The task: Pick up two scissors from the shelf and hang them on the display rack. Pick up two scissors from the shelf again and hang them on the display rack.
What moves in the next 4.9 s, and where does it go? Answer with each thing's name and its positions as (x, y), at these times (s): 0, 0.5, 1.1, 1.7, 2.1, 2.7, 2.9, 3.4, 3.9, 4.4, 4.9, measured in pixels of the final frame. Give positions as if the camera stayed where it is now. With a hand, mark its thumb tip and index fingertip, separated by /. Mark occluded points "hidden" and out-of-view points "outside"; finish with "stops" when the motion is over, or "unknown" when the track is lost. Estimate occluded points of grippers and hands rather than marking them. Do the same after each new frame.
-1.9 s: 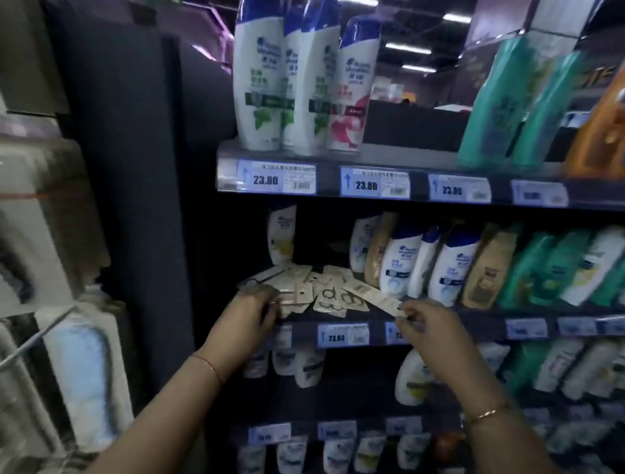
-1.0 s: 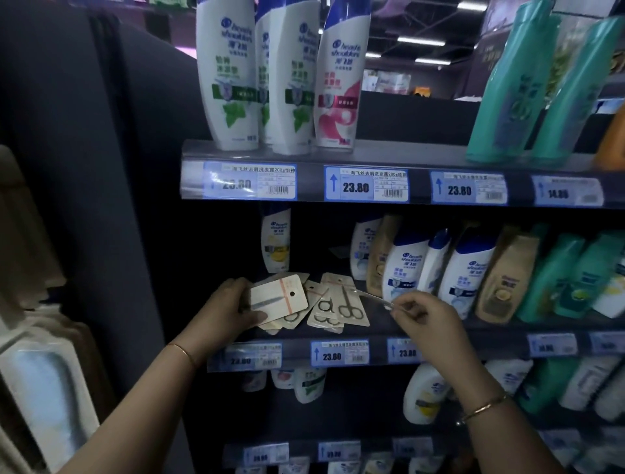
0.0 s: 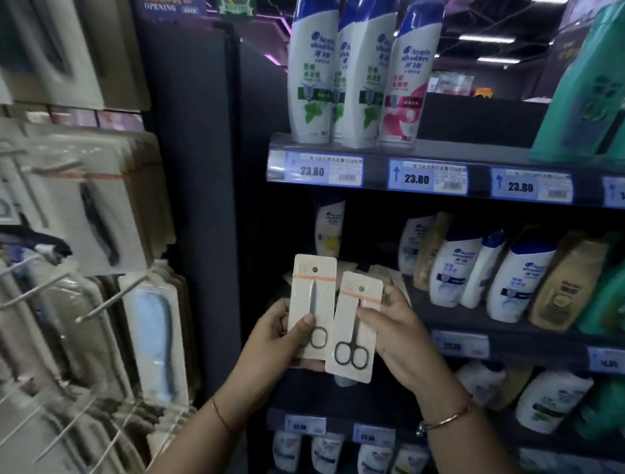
carded small scissors: (312, 306) (156, 348) outside outside outside outside outside outside outside stops
carded small scissors: (354, 326) (229, 355) outside outside outside outside outside outside stops
left hand: (313, 316)/(316, 314) (157, 372)/(169, 347) outside outside outside outside outside outside outside outside (208, 352)/(211, 343)
right hand: (357, 309)/(361, 288) (226, 345)/(228, 307) outside outside outside outside outside outside/(9, 196) outside (47, 298)/(52, 297) (303, 343)/(300, 344)

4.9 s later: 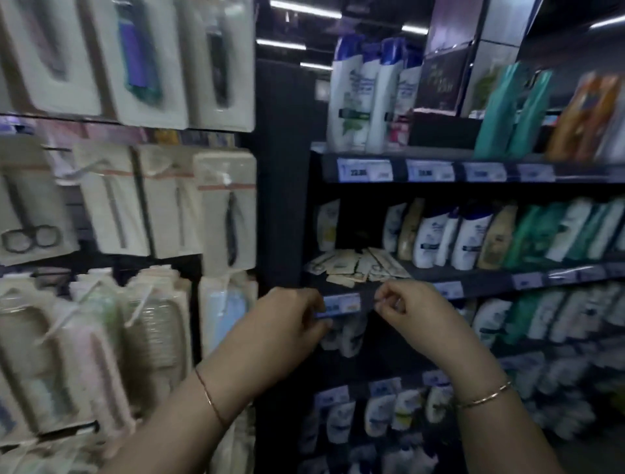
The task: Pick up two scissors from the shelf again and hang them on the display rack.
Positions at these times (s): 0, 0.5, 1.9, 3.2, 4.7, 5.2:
carded small scissors: hidden (355, 256) (334, 246) (60, 267) outside outside
carded small scissors: hidden (399, 258) (390, 248) (158, 268) outside outside
left hand: (333, 316)/(325, 312) (363, 273)/(357, 277) (328, 254)/(328, 251) (50, 300)/(51, 274) outside outside
right hand: (377, 302)/(376, 302) (413, 284)/(410, 282) (392, 259)/(394, 256) (168, 301)/(152, 271) outside outside

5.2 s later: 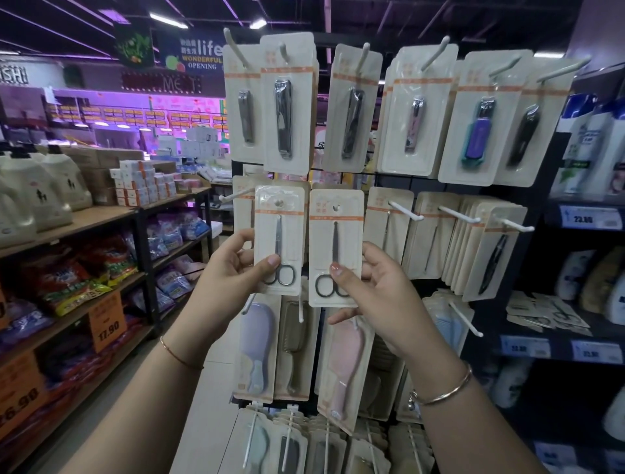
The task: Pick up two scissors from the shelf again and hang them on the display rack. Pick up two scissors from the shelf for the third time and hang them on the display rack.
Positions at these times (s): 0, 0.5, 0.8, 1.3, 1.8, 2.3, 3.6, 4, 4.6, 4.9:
carded small scissors: (279, 240) (278, 239) (282, 228) (289, 223) (295, 223) stops
carded small scissors: (335, 247) (338, 246) (330, 233) (332, 227) stops
carded small scissors: hidden hidden hidden hidden hidden hidden (538, 298) (525, 287) (534, 273) (548, 277)
carded small scissors: hidden hidden hidden hidden hidden hidden (573, 304) (564, 304) (597, 285) (618, 277)
left hand: (278, 258)/(275, 238) (275, 257)/(274, 239) (278, 246)/(279, 238) (288, 238)/(287, 241) (288, 272)/(284, 272) (539, 340)/(519, 337) (549, 304)/(531, 315) (515, 298)/(520, 299) (538, 291)/(529, 296) (552, 296)/(547, 292)
right hand: (332, 266)/(329, 255) (334, 263)/(331, 253) (326, 246)/(327, 253) (327, 242)/(333, 257) (390, 276)/(389, 268) (589, 338)/(586, 333) (560, 312)/(592, 324) (562, 316)/(573, 317) (602, 303)/(597, 302) (623, 298)/(616, 297)

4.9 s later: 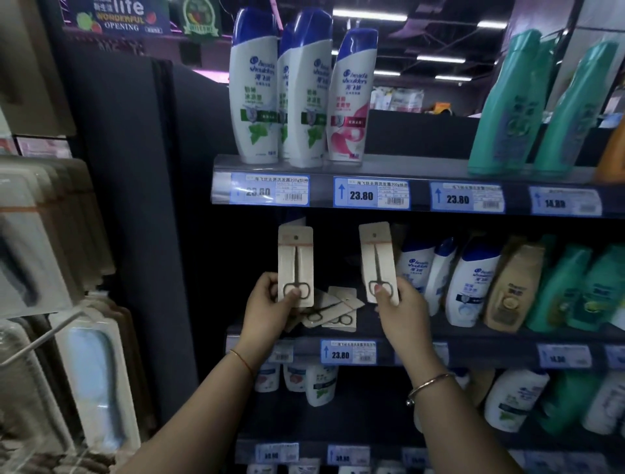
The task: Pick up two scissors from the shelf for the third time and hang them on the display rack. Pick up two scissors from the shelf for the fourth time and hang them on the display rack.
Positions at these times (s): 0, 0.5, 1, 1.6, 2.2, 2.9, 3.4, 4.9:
carded small scissors: (296, 265) (238, 301) outside outside outside outside outside hidden
carded small scissors: (379, 262) (312, 305) outside outside outside outside outside hidden
left hand: (297, 289)/(291, 284) (245, 337)/(237, 325) outside outside outside outside outside (279, 346)/(274, 346)
right hand: (380, 287)/(375, 286) (307, 340)/(301, 317) outside outside outside outside outside (345, 365)/(352, 366)

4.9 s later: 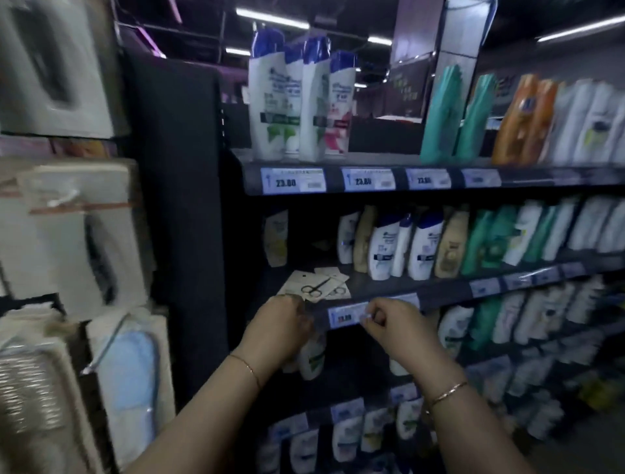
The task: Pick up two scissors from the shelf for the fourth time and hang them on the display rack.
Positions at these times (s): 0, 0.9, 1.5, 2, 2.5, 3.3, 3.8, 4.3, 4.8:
carded small scissors: (296, 284) (299, 282) (304, 277) (313, 264) (317, 257) (321, 272) (316, 272) (36, 350) outside
carded small scissors: (320, 287) (322, 289) (327, 282) (335, 265) (336, 254) (348, 255) (348, 265) (118, 343) outside
left hand: (309, 315)/(301, 318) (307, 297)/(286, 296) (307, 291)/(298, 286) (314, 283)/(306, 275) (306, 257)/(317, 270) (313, 271)/(310, 269) (308, 275)/(302, 263) (31, 390)/(37, 372) outside
right hand: (363, 319)/(368, 319) (319, 286)/(333, 277) (322, 289)/(326, 283) (329, 279)/(333, 271) (331, 271)/(335, 260) (342, 272)/(343, 257) (342, 285)/(342, 271) (161, 370)/(158, 339) outside

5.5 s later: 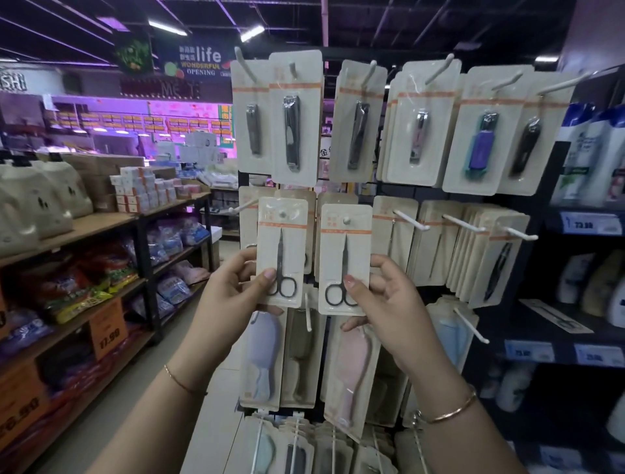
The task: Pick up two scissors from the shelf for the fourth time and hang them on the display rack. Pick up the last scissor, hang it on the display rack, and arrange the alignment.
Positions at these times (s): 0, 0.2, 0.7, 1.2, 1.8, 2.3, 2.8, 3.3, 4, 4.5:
carded small scissors: (281, 252) (284, 248) (293, 234) stops
carded small scissors: (345, 259) (343, 252) (338, 239) stops
carded small scissors: (555, 316) (555, 316) (555, 316) (555, 316) (555, 316) (555, 316) (555, 315) (549, 307) (612, 300) (494, 292)
left hand: (272, 272)/(276, 254) (275, 266)/(279, 254) (285, 248)/(284, 250) (279, 262)/(269, 253) (483, 332)/(472, 329) (604, 337)/(590, 339) (553, 320)/(545, 323) (541, 327)/(534, 325) (551, 340)/(544, 342) (438, 367)/(433, 371)
right hand: (346, 278)/(349, 265) (345, 269)/(347, 260) (339, 252)/(351, 256) (341, 262)/(352, 262) (526, 344)/(525, 335) outside (558, 319)/(577, 327) (559, 317)/(560, 307) outside/(619, 307) (504, 331)/(499, 301)

